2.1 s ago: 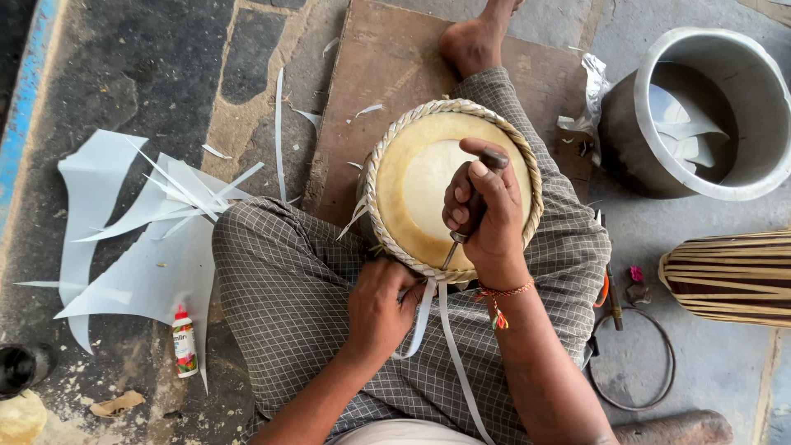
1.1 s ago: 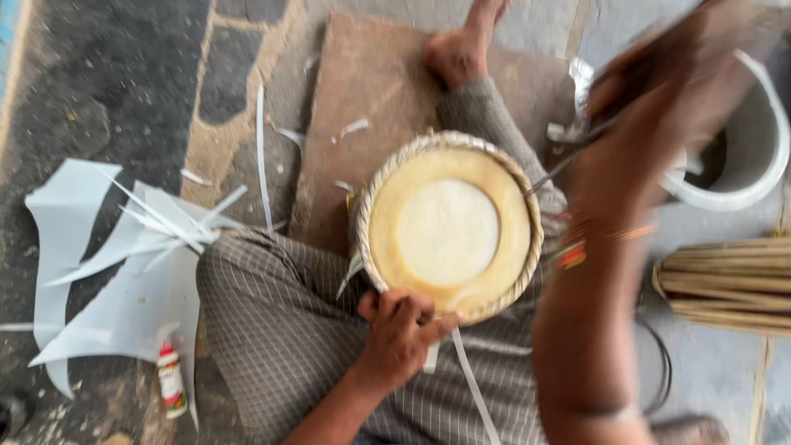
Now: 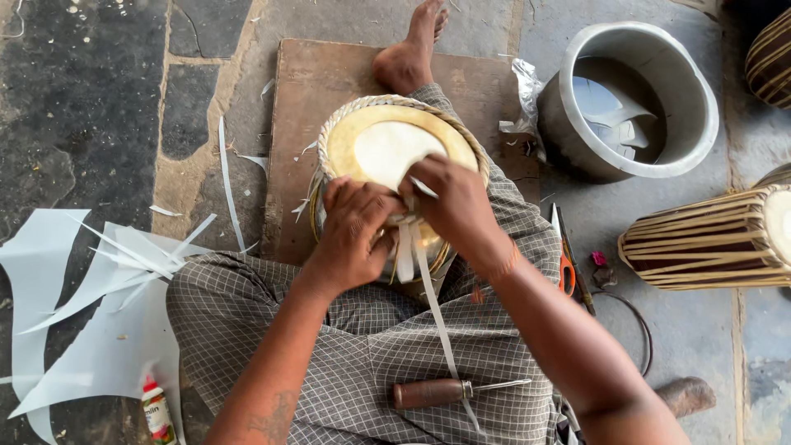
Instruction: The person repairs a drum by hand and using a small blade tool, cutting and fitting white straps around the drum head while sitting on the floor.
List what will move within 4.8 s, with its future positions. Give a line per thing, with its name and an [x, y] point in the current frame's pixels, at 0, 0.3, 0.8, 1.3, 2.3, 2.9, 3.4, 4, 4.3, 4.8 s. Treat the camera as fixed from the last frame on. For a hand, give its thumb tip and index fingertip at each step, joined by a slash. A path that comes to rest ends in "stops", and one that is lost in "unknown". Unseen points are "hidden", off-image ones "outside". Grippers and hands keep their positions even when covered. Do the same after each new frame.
wooden-handled awl: [445, 392] [445, 392] [445, 392] [445, 392] [526, 200] [414, 182] [376, 190] [385, 213] [372, 203] [372, 203]
drum with braided rim and cream head: [398, 173] [388, 152] [366, 132] [391, 130] [396, 126] [348, 141] [348, 135] [392, 181] [402, 195] [388, 203]
long white strap: [426, 282] [418, 209] [413, 220] [401, 228] [401, 228] [401, 228] [401, 228] [401, 228] [458, 259] [444, 264]
left hand: [397, 231]/[402, 211] [396, 224]/[406, 208] [401, 215]/[397, 202] [388, 269]/[384, 257] [387, 262]/[384, 254] [375, 262]/[382, 243] [363, 260]/[369, 243] [360, 259]/[354, 245] [349, 305]/[348, 308] [346, 307]/[351, 316]
right hand: [409, 191]/[412, 187] [427, 61]/[431, 56] [415, 73]/[412, 71] [454, 239]/[426, 281] [560, 153]/[560, 135] [407, 174]/[436, 140] [358, 200]/[371, 166] [367, 196]/[369, 170] [375, 246]/[392, 205] [356, 249]/[368, 215]

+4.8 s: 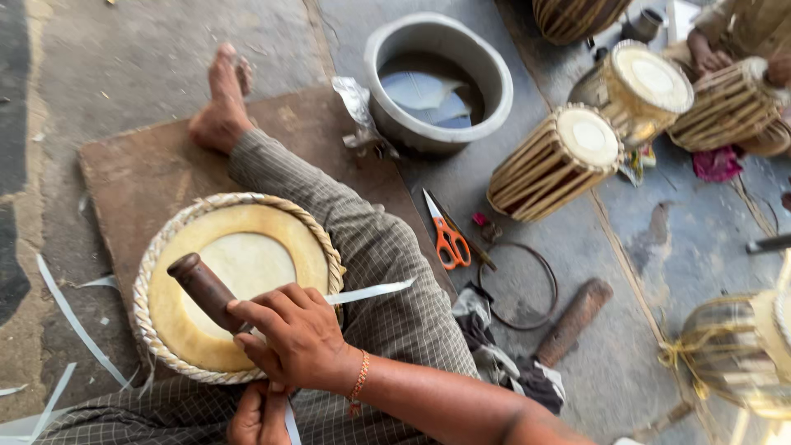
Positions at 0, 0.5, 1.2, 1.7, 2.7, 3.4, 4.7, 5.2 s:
wooden-handled awl: [213, 297] [213, 297] [213, 297] [213, 297] [213, 297] [213, 297] [213, 297] [256, 292]
drum with braided rim and cream head: [237, 287] [240, 281] [240, 281] [240, 281] [240, 281] [240, 281] [240, 281] [259, 284]
long white strap: [346, 297] [275, 384] [262, 311] [268, 309] [271, 315] [277, 320] [262, 339] [291, 347]
left hand: [279, 382]/[289, 388] [288, 415]/[293, 410] [247, 425]/[262, 399] [323, 437]/[325, 427] [330, 426]/[330, 408] [331, 425]/[331, 413] [291, 375]/[291, 370] [304, 373]/[292, 374]
right hand: [238, 338]/[232, 302] [314, 444]/[313, 421] [354, 391]/[347, 390] [340, 416]/[341, 408] [326, 433]/[315, 410] [284, 423]/[292, 427] outside [208, 276]/[203, 255]

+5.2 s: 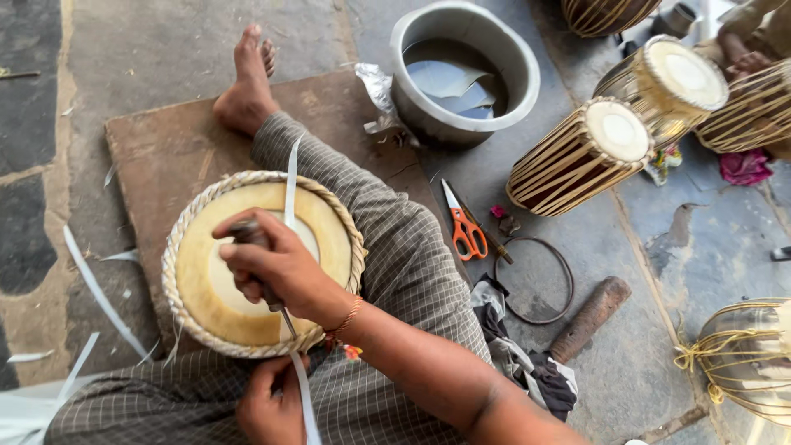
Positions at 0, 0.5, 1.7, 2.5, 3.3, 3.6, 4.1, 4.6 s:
wooden-handled awl: [262, 269] [258, 252] [363, 417] [363, 417] [340, 387] [367, 245] [327, 245] [256, 255]
drum with braided rim and cream head: [263, 263] [257, 253] [261, 254] [272, 256] [270, 268] [279, 259] [280, 262] [273, 261]
long white strap: [292, 328] [306, 354] [291, 289] [296, 281] stops
left hand: [302, 355]/[290, 355] [317, 344]/[311, 323] [312, 335]/[296, 327] [331, 342]/[317, 330] [325, 316]/[292, 302] [341, 366]/[317, 343] [345, 360]/[326, 354] [332, 355]/[326, 350]
right hand: [216, 250]/[211, 229] [235, 229]/[214, 199] [333, 348]/[323, 326] [330, 254]/[331, 254] [378, 409]/[352, 380] [416, 202]/[416, 189] [378, 204]/[378, 191] [306, 228]/[329, 197]

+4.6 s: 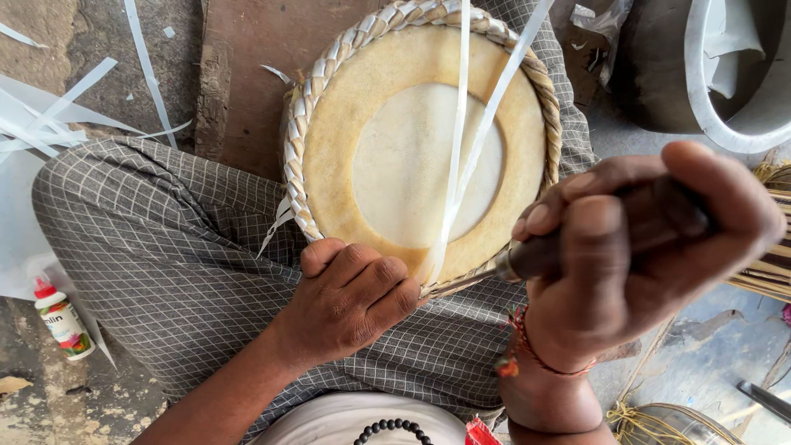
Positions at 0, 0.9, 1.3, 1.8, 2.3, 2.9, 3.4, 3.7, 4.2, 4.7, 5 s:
wooden-handled awl: [569, 245] [540, 368] [510, 378] [447, 368] [452, 435] outside outside outside outside outside [442, 431]
drum with braided rim and cream head: [420, 151] [419, 151] [413, 146] [418, 168] [428, 176] stops
long white strap: [452, 198] [452, 198] [452, 198] [452, 198] [452, 198] [275, 172] [447, 256] [445, 250] [451, 241] [435, 210] [430, 211]
left hand: [412, 298]/[415, 295] [418, 299]/[413, 293] [420, 299]/[414, 282] [418, 298]/[412, 290] [421, 217]/[405, 201] [362, 218]/[374, 207] [441, 348]/[484, 327] [421, 305]/[461, 290] [470, 383]/[458, 368] [394, 269]/[373, 269] [398, 265]/[378, 268]
right hand: [602, 205]/[680, 178] [555, 420]/[521, 348] [497, 395]/[498, 347] [437, 358]/[442, 306] [433, 359]/[417, 305] [448, 369]/[455, 316] [479, 378]/[441, 375] [483, 406]/[444, 397] [460, 360]/[448, 369] [410, 363]/[414, 318] [413, 364]/[412, 317]

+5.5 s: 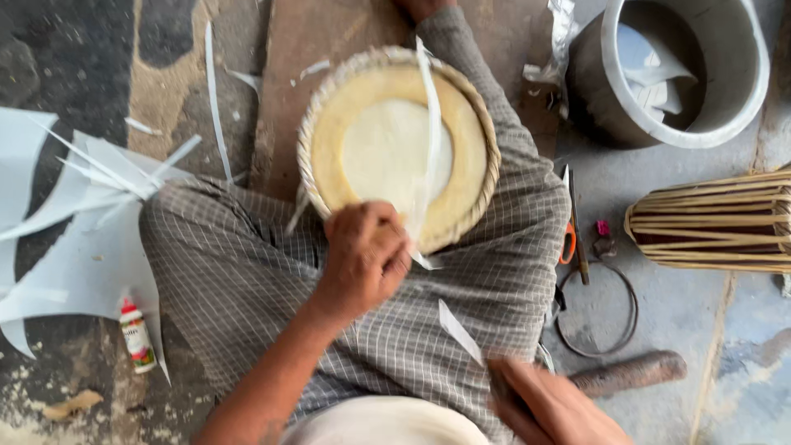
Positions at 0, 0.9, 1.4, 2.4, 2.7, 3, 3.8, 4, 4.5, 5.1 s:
wooden-handled awl: [504, 389] [469, 367] [469, 367] [580, 334] [629, 223] [497, 143] [386, 81] [380, 79] [388, 107] [460, 132]
drum with braided rim and cream head: [398, 151] [405, 152] [418, 138] [412, 145] [405, 146] [400, 137] [395, 133] stops
long white strap: [423, 204] [417, 221] [424, 216] stops
left hand: [410, 245]/[401, 241] [424, 227]/[407, 214] [432, 216]/[424, 209] [405, 251]/[413, 233] [423, 258]/[420, 249] [424, 253]/[420, 251] [423, 245]/[414, 248] [420, 243]/[415, 244] stops
right hand: [479, 387]/[467, 346] [496, 280]/[489, 257] [439, 261]/[429, 278] [569, 362]/[571, 318] [722, 219]/[656, 218] [578, 133]/[581, 97] [404, 96]/[416, 62] [400, 92]/[402, 57] [431, 105]/[446, 84] [493, 167]/[499, 157]

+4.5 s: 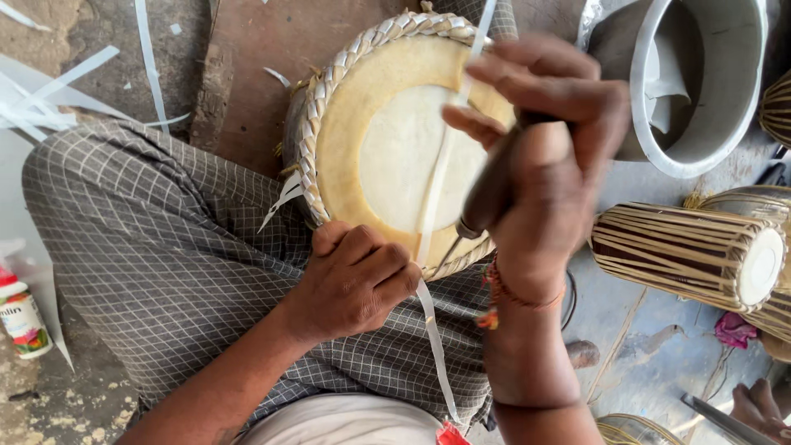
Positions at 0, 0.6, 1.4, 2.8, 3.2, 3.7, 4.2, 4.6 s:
wooden-handled awl: [489, 192] [593, 255] [522, 340] [444, 397] [463, 428] [463, 428] [463, 428] [446, 395]
drum with braided rim and cream head: [414, 146] [421, 140] [418, 152] [448, 183] stops
long white strap: [426, 235] [426, 235] [426, 235] [402, 207] [452, 315] [471, 275] [436, 290] [412, 250]
left hand: [410, 275]/[408, 282] [409, 277]/[413, 277] [407, 279]/[410, 279] [479, 111]/[468, 96] [467, 300]/[465, 299] [453, 345]/[445, 325] [464, 358]/[451, 356] [397, 258]/[379, 260]
right hand: [498, 141]/[530, 116] [566, 252]/[576, 238] [535, 378]/[507, 316] [442, 345]/[424, 308] [467, 349]/[449, 339] [477, 353]/[473, 333] [475, 338]/[465, 298] [401, 362]/[414, 304]

